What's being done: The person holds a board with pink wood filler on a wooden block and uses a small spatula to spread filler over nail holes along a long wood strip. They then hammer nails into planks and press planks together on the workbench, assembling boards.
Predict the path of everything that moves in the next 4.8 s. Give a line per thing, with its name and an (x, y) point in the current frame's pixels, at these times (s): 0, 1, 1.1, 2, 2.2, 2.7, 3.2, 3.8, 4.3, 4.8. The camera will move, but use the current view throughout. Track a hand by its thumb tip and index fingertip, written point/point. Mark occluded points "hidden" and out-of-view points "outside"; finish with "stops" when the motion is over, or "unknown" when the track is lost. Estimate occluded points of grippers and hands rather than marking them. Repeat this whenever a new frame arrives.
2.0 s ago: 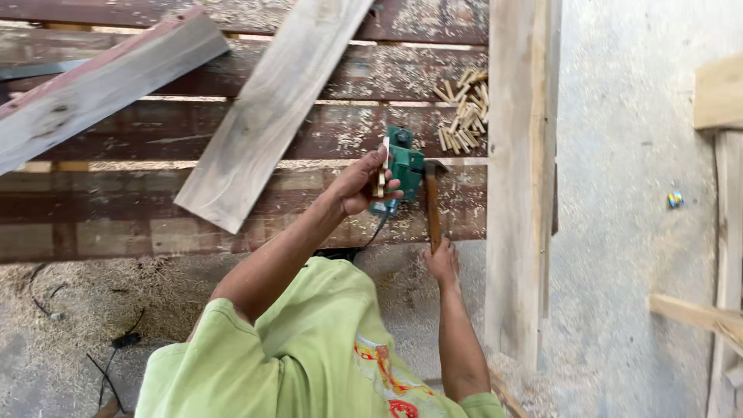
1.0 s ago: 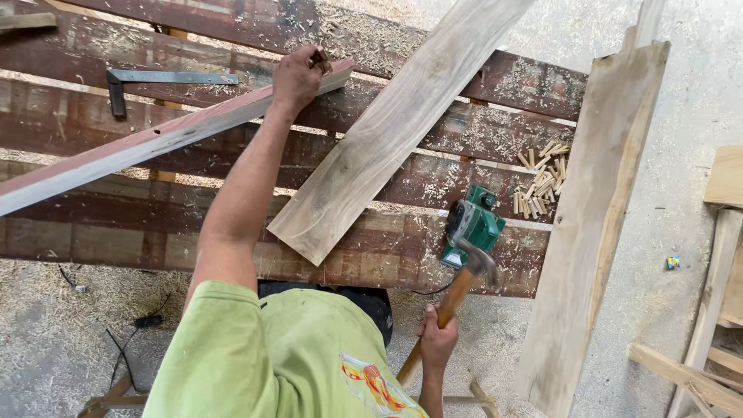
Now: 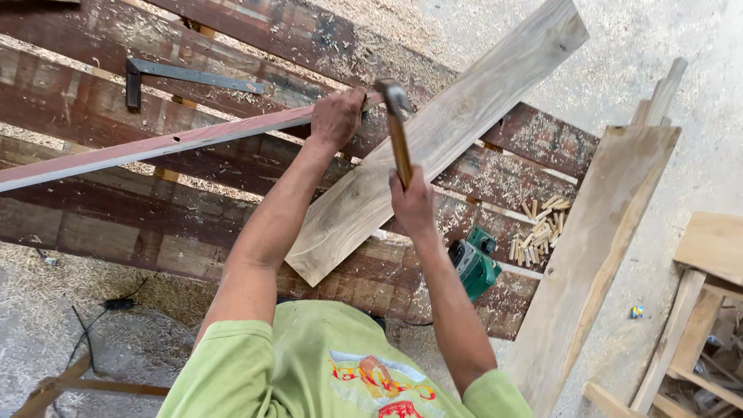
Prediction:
claw hammer with wooden handle: (398, 139) (389, 147) (403, 119) (389, 317) (370, 337) (331, 326) (273, 274) (210, 194) (212, 176) (228, 157)
wooden plank with pink-coated edge: (174, 144) (179, 145) (179, 145) (175, 151) (162, 157) (82, 172) (65, 165) (69, 161) (75, 163) (82, 166)
handful of wooden dowels: hidden hidden hidden hidden hidden (238, 197) (174, 132) hidden hidden hidden
left hand: (363, 97)/(358, 99) (340, 105)/(342, 107) (343, 104)/(345, 106) (342, 108)/(344, 105) (328, 111)/(333, 103) (241, 183)/(250, 180) (182, 128)/(184, 123) (194, 141)/(195, 127) (190, 135)/(194, 126) (168, 141)/(170, 142)
right hand: (391, 170)/(397, 176) (394, 155)/(396, 161) (394, 151)/(397, 160) (374, 334)/(371, 343) (354, 355)/(353, 361) (314, 346)/(315, 359) (257, 299)/(263, 309) (201, 219)/(224, 226) (200, 217)/(224, 223) (216, 200)/(229, 211)

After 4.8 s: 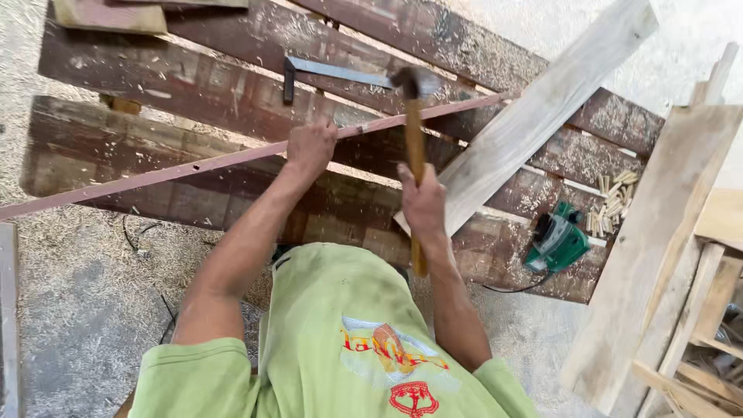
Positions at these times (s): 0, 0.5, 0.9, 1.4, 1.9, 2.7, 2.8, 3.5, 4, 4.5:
claw hammer with wooden handle: (414, 139) (416, 152) (399, 179) (347, 195) (285, 208) (256, 208) (242, 196) (249, 193) (149, 195) (134, 215)
wooden plank with pink-coated edge: (261, 153) (252, 154) (245, 154) (261, 157) (243, 154) (235, 156) (250, 150) (231, 158) (161, 187) (182, 184)
handful of wooden dowels: hidden hidden hidden (317, 210) (188, 160) hidden hidden hidden (95, 230) outside
left hand: (327, 130)/(327, 130) (331, 130)/(331, 134) (335, 134)/(335, 117) (318, 211)/(322, 208) (184, 155)/(188, 149) (201, 158)/(208, 155) (206, 156)/(209, 157) (162, 155)/(163, 134) (91, 239)/(82, 182) outside
right hand: (404, 176)/(408, 186) (400, 181)/(409, 184) (382, 200)/(388, 209) (327, 228)/(332, 222) (274, 240)/(291, 243) (239, 231)/(260, 232) (243, 229)/(263, 230) (242, 224)/(259, 223) (137, 245)/(149, 232) (136, 252)/(143, 241)

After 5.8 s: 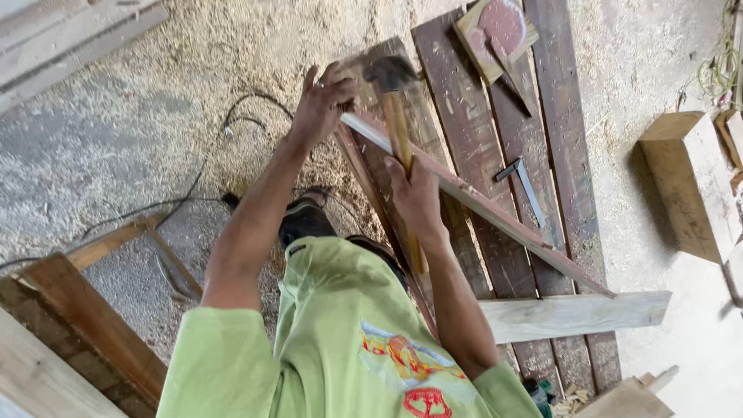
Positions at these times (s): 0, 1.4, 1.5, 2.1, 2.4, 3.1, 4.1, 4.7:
claw hammer with wooden handle: (398, 134) (396, 214) (407, 259) (476, 384) (491, 384) (485, 383) stops
wooden plank with pink-coated edge: (470, 197) (490, 212) (476, 207) (468, 213) stops
pale wooden plank with edge holes: (569, 316) (569, 316) (569, 316) (569, 316) (569, 316) (587, 385) (506, 329) (480, 240)
left hand: (357, 92)/(366, 89) (357, 104)/(362, 93) (352, 110)/(353, 96) (439, 281)/(421, 274) (500, 312)/(502, 302) (504, 352)/(511, 333) (419, 281)/(395, 264) (321, 191)/(340, 181)
right hand: (389, 161)/(396, 166) (405, 247)/(414, 248) (414, 283)/(422, 287) (475, 391)/(477, 398) (495, 392)/(506, 400) (511, 374)/(499, 366) (490, 321)/(478, 310) (512, 272)/(516, 260)

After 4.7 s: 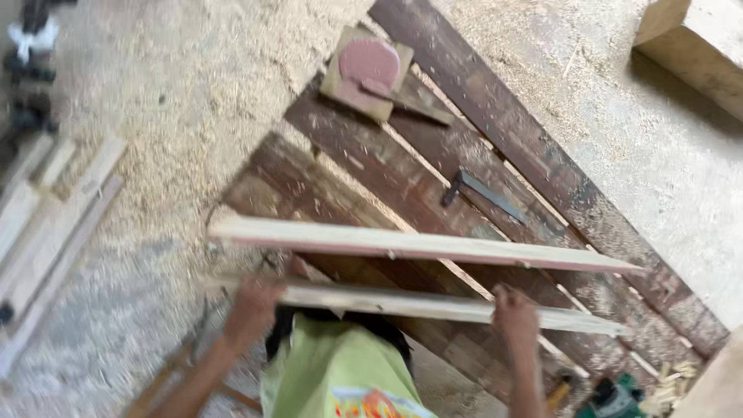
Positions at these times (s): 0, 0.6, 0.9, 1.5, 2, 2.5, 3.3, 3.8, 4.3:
pale wooden plank with edge holes: (418, 304) (402, 294) (401, 289) (453, 315) (477, 314) (482, 318) (466, 321) (422, 291) (422, 291)
narrow putty spatula: (406, 102) (414, 122) (415, 120) (466, 221) (588, 370) (579, 368) (543, 300) (405, 129) (375, 128)
left hand: (263, 304)/(280, 283) (291, 311)/(303, 290) (276, 302)/(285, 281) (312, 294)/(323, 275) (348, 287)/(357, 273) (350, 287)/(361, 275) (317, 289)/(324, 262) (192, 309)/(175, 273) (171, 288)/(164, 259)
right hand: (494, 301)/(493, 285) (411, 120)/(413, 114) (409, 111)/(416, 115) (479, 249)/(477, 241) (591, 378)/(599, 367) (578, 379)/(593, 365) (554, 320)/(551, 313) (403, 126)/(409, 133) (378, 129)/(370, 131)

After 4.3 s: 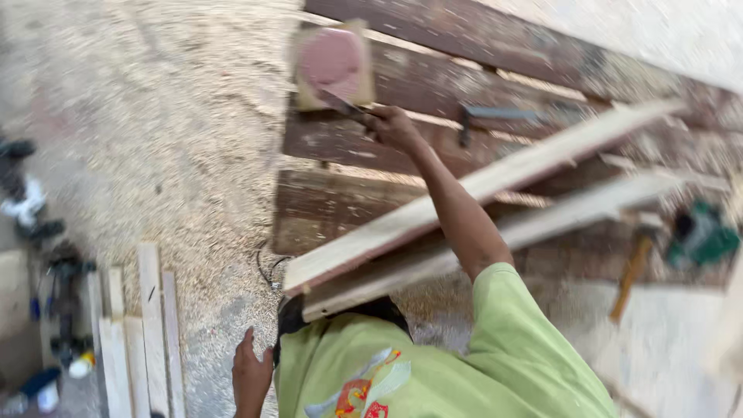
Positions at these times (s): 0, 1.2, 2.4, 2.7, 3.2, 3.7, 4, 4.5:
pale wooden plank with edge holes: (499, 238) (514, 257) (495, 236) (495, 236) (485, 250) (481, 249) (492, 246) (494, 245)
narrow putty spatula: (358, 113) (587, 263) (348, 109) (326, 122) (480, 285) (474, 293) (477, 296) (478, 301)
left hand: (269, 348)/(248, 328) (303, 312)/(283, 291) (249, 394)/(233, 383) (262, 348)/(247, 332) (307, 319)/(288, 288) (312, 308)/(296, 281) (315, 304)/(302, 283) (316, 306)/(307, 286)
right hand: (362, 114)/(355, 120) (580, 261)/(582, 250) (336, 99)/(346, 106) (313, 114)/(311, 113) (483, 297)/(479, 283) (467, 298)/(471, 283) (470, 304)/(468, 290) (480, 295)/(472, 286)

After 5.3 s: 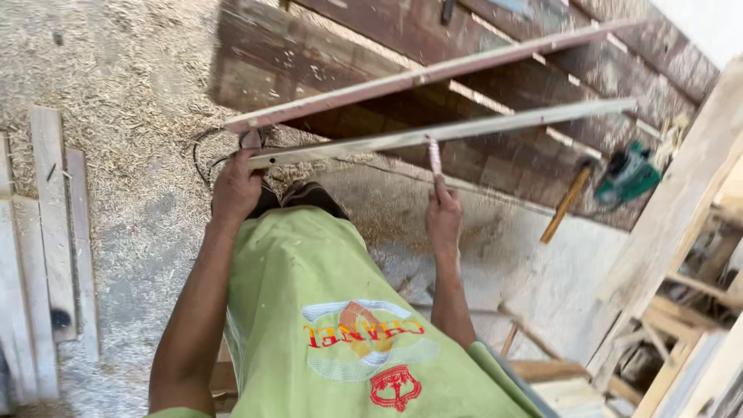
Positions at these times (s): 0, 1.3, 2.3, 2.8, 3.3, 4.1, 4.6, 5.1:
pale wooden plank with edge holes: (447, 132) (434, 133) (431, 130) (432, 132) (431, 128) (352, 121) (322, 120) (302, 124)
narrow putty spatula: (439, 180) (375, 186) (311, 169) (326, 175) (312, 169) (312, 153) (323, 146) hidden
left hand: (261, 170)/(256, 149) (266, 167)/(264, 153) (279, 160)/(267, 142) (277, 159)/(269, 143) (281, 156)/(270, 141) (275, 147)/(263, 123) (275, 152)/(256, 120) (272, 159)/(252, 126)
right hand: (429, 190)/(433, 171) (378, 191)/(374, 189) (327, 188)/(315, 168) (340, 191)/(324, 178) (322, 193)/(311, 170) (329, 170)/(319, 155) (322, 163)/(313, 149) unknown

